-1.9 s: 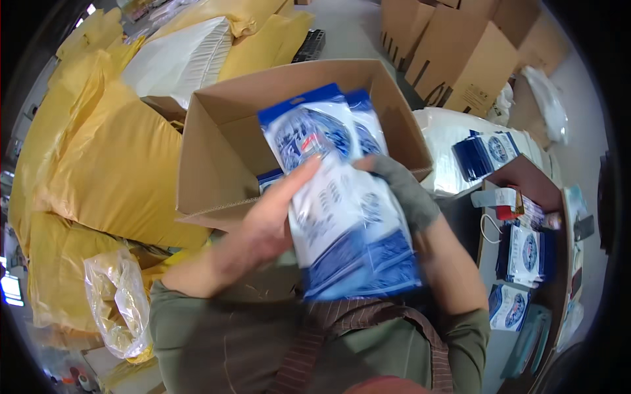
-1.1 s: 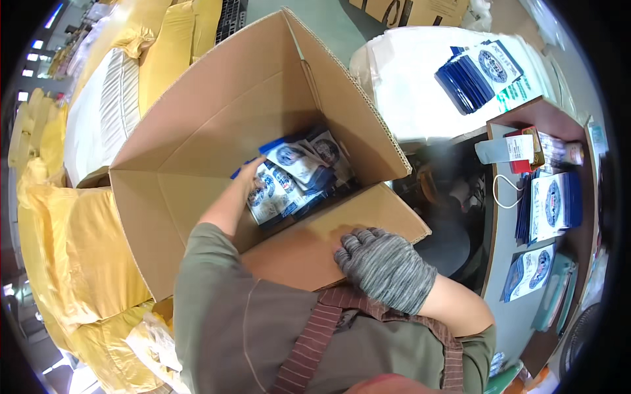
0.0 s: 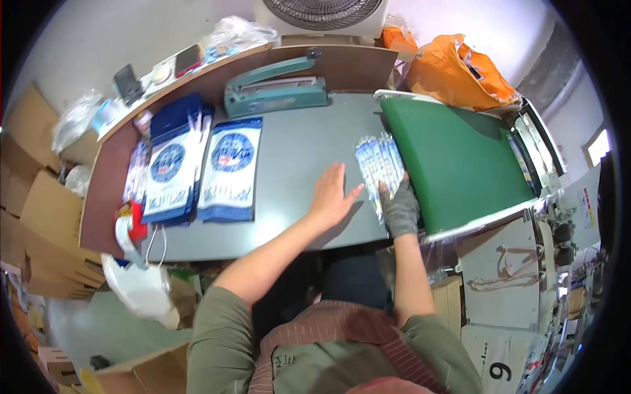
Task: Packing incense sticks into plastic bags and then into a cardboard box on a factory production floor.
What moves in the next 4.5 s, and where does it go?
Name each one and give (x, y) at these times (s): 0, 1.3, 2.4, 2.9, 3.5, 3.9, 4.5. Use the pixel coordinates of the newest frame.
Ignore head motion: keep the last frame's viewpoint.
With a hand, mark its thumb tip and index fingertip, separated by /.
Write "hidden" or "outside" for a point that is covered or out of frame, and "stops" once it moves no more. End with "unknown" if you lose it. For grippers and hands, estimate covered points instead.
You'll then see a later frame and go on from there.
bundle of wrapped sticks: (382, 172) (285, 141) (234, 224) (235, 231) (286, 236) (302, 248) (280, 197)
blue-and-white plastic bag: (170, 172) (170, 172) (170, 172) (172, 172) (273, 180) (293, 170) (286, 154)
left hand: (358, 191)/(339, 167) (329, 179)/(287, 120) (163, 222)/(165, 213) (168, 200)/(168, 204) (301, 219)/(306, 212) (298, 237)/(301, 230) (282, 194)/(282, 184)
right hand: (381, 186)/(410, 172) (310, 157)/(324, 116) (278, 195)/(278, 200) (282, 197)/(283, 203) (298, 208)/(296, 204) (299, 256)/(301, 241) (314, 188)/(318, 166)

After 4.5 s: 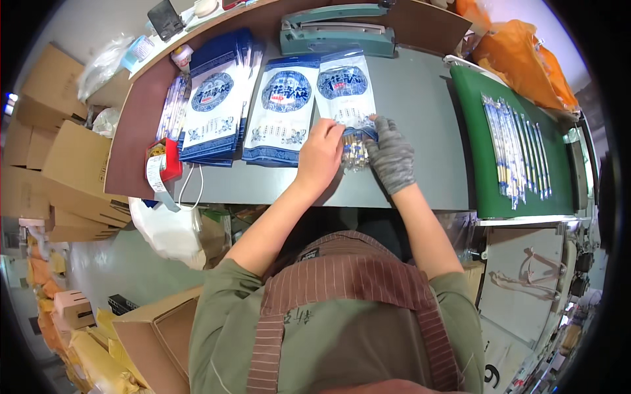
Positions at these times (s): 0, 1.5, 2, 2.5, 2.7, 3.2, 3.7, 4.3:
stack of filled blue-and-white bags: (282, 111) (282, 111) (282, 111) (282, 111) (283, 130) (241, 215) (169, 374) (245, 331)
blue-and-white plastic bag: (346, 97) (334, 63) (250, 59) (268, 95) (294, 101) (236, 227) (160, 387) (235, 333)
left hand: (338, 139)/(339, 128) (310, 49)/(302, 10) (252, 108)/(247, 103) (249, 132)/(253, 116) (269, 102)/(274, 80) (317, 326)/(296, 307) (158, 382)/(157, 369) (227, 348)/(232, 347)
right hand: (371, 137)/(379, 115) outside (322, 99)/(300, 78) (307, 156)/(310, 130) (361, 119)/(316, 133) (254, 190)/(246, 200) (173, 362)/(157, 352) (221, 341)/(214, 342)

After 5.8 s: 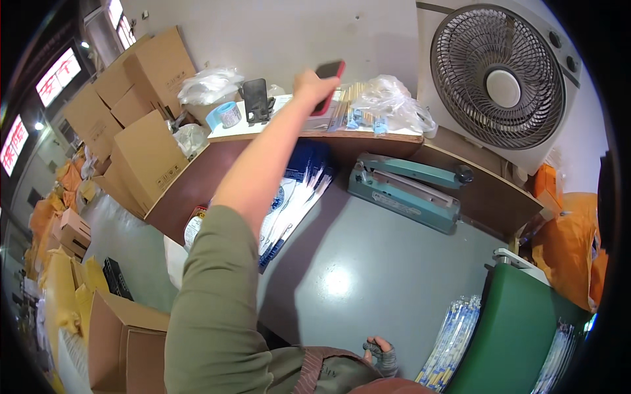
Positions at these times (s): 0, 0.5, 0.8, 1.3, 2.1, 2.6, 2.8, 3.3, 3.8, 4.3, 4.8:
smartphone in red case: (326, 86) (253, 78) (251, 86) (248, 87) (243, 101) stops
bundle of wrapped sticks: (451, 343) (451, 343) (451, 343) (451, 343) (448, 347) (351, 309) (338, 300) (321, 306) (340, 274) (322, 317) (292, 356)
left hand: (338, 85)/(322, 82) (269, 76)/(227, 66) (268, 86)/(225, 79) (272, 96)/(232, 80) (416, 329)/(428, 284) (359, 307)/(362, 267) (327, 281)/(315, 250) (340, 283)/(338, 263) (336, 321)/(324, 237) (321, 337)/(301, 278) (242, 264)/(249, 252)
right hand: (367, 353)/(379, 339) (367, 349)/(376, 340) (383, 343)/(378, 346) (371, 351)/(380, 340) (421, 388)/(443, 389) (371, 337)/(389, 323) (454, 299)/(471, 298) (321, 290)/(336, 277) (308, 294)/(361, 245) (299, 312)/(348, 278) (303, 323)/(304, 318)

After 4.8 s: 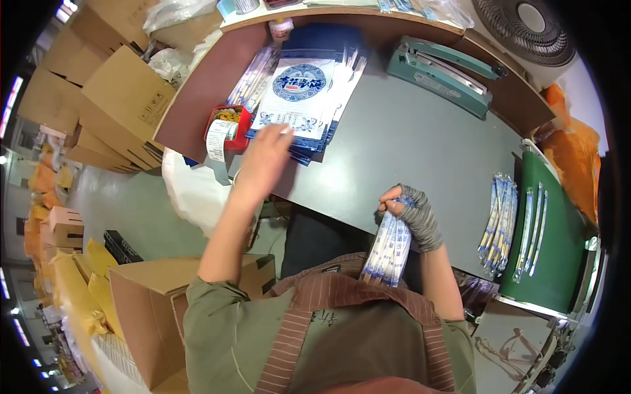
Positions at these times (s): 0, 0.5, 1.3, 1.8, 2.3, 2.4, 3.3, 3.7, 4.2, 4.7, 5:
bundle of wrapped sticks: (389, 246) (391, 242) (391, 252) (384, 279) (378, 239) (379, 246) hidden hidden hidden hidden hidden
blue-and-white plastic bag: (297, 94) (297, 100) (340, 160) (372, 191) (403, 174) (401, 173) (416, 107) (382, 138) stops
bundle of wrapped sticks: (498, 225) (498, 225) (498, 225) (498, 225) (498, 225) (498, 225) (498, 225) (492, 209) (479, 206) (497, 149) (502, 172)
left hand: (289, 160)/(296, 143) (277, 134)/(277, 129) (376, 209)/(380, 198) (375, 268)/(390, 261) (356, 225)/(362, 209) (359, 225)/(364, 209) (392, 158)/(410, 152) (446, 213)/(449, 182) (473, 188)/(457, 157) (473, 185)/(480, 144) (473, 197)/(474, 134)
right hand: (387, 206)/(383, 202) (392, 202)/(390, 199) (388, 216)/(385, 205) (379, 277)/(382, 259) (408, 227)/(416, 206) (411, 232)/(413, 210) (458, 180)/(463, 153) (477, 203)/(504, 196) (506, 213)/(511, 220) (487, 160)/(476, 152) (480, 185)/(506, 137)

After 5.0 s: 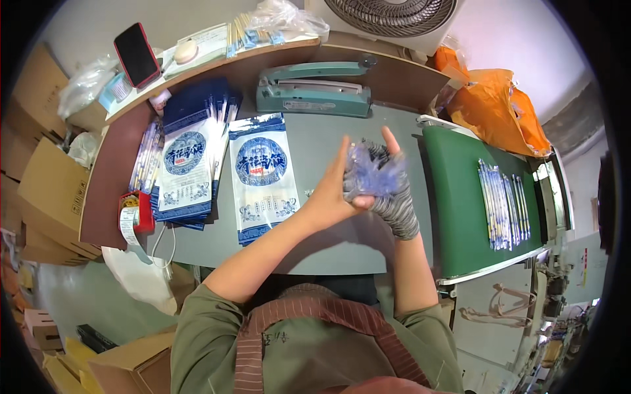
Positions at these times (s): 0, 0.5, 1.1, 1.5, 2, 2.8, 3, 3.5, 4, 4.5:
bundle of wrapped sticks: (374, 173) (365, 208) (297, 278) (298, 278) (307, 282) (342, 294) (334, 286) (322, 298) (325, 261) (365, 284)
blue-and-white plastic bag: (184, 165) (184, 165) (184, 165) (186, 165) (184, 167) (313, 189) (296, 186) (325, 226) (334, 191) (387, 284)
left hand: (368, 203)/(347, 141) (350, 250)/(359, 228) (199, 221)/(196, 207) (178, 206)/(177, 205) (193, 203)/(190, 194) (324, 249)/(333, 237) (316, 236)/(319, 232) (306, 290)/(315, 275) (301, 244)/(301, 236) (318, 280)/(311, 281)
right hand: (356, 196)/(382, 129) (327, 218)/(354, 171) (291, 236)/(290, 230) (293, 234)/(293, 228) (310, 237)/(309, 231) (339, 253)/(335, 241) (325, 241)/(323, 235) (329, 299)/(342, 280) (353, 242)/(357, 230) (437, 318)/(443, 275)

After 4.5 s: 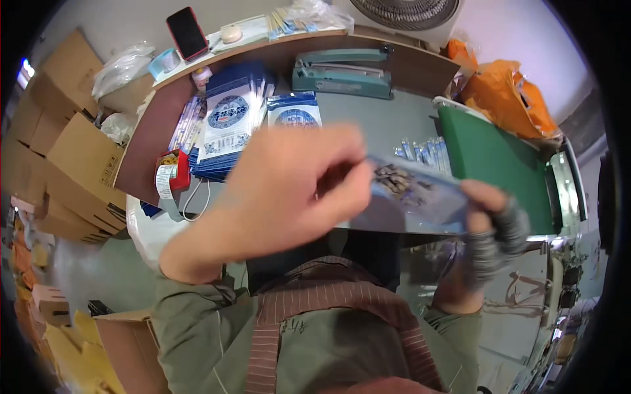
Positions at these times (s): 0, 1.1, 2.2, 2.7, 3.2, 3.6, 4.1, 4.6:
blue-and-white plastic bag: (414, 195) (296, 133) (290, 127) stops
bundle of wrapped sticks: (424, 155) (424, 175) (387, 179) (411, 160) (351, 227) (346, 230) (356, 235) (358, 235)
blue-and-white plastic bag: (226, 123) (226, 123) (226, 123) (226, 123) (226, 123) (231, 120) (230, 122) (342, 154)
left hand: (358, 171)/(353, 174) (310, 189)/(314, 164) (405, 144)/(376, 135) (396, 193)/(397, 154) (243, 159)/(239, 153) (221, 159)/(224, 150) (240, 129)/(235, 127) (346, 202)/(358, 192)
right hand: (462, 214)/(460, 181) (429, 176)/(449, 163) (392, 149)/(390, 145) (386, 159)/(408, 122) (346, 183)/(343, 185) (340, 185)/(337, 186) (358, 189)/(355, 190) (357, 201)/(354, 191)

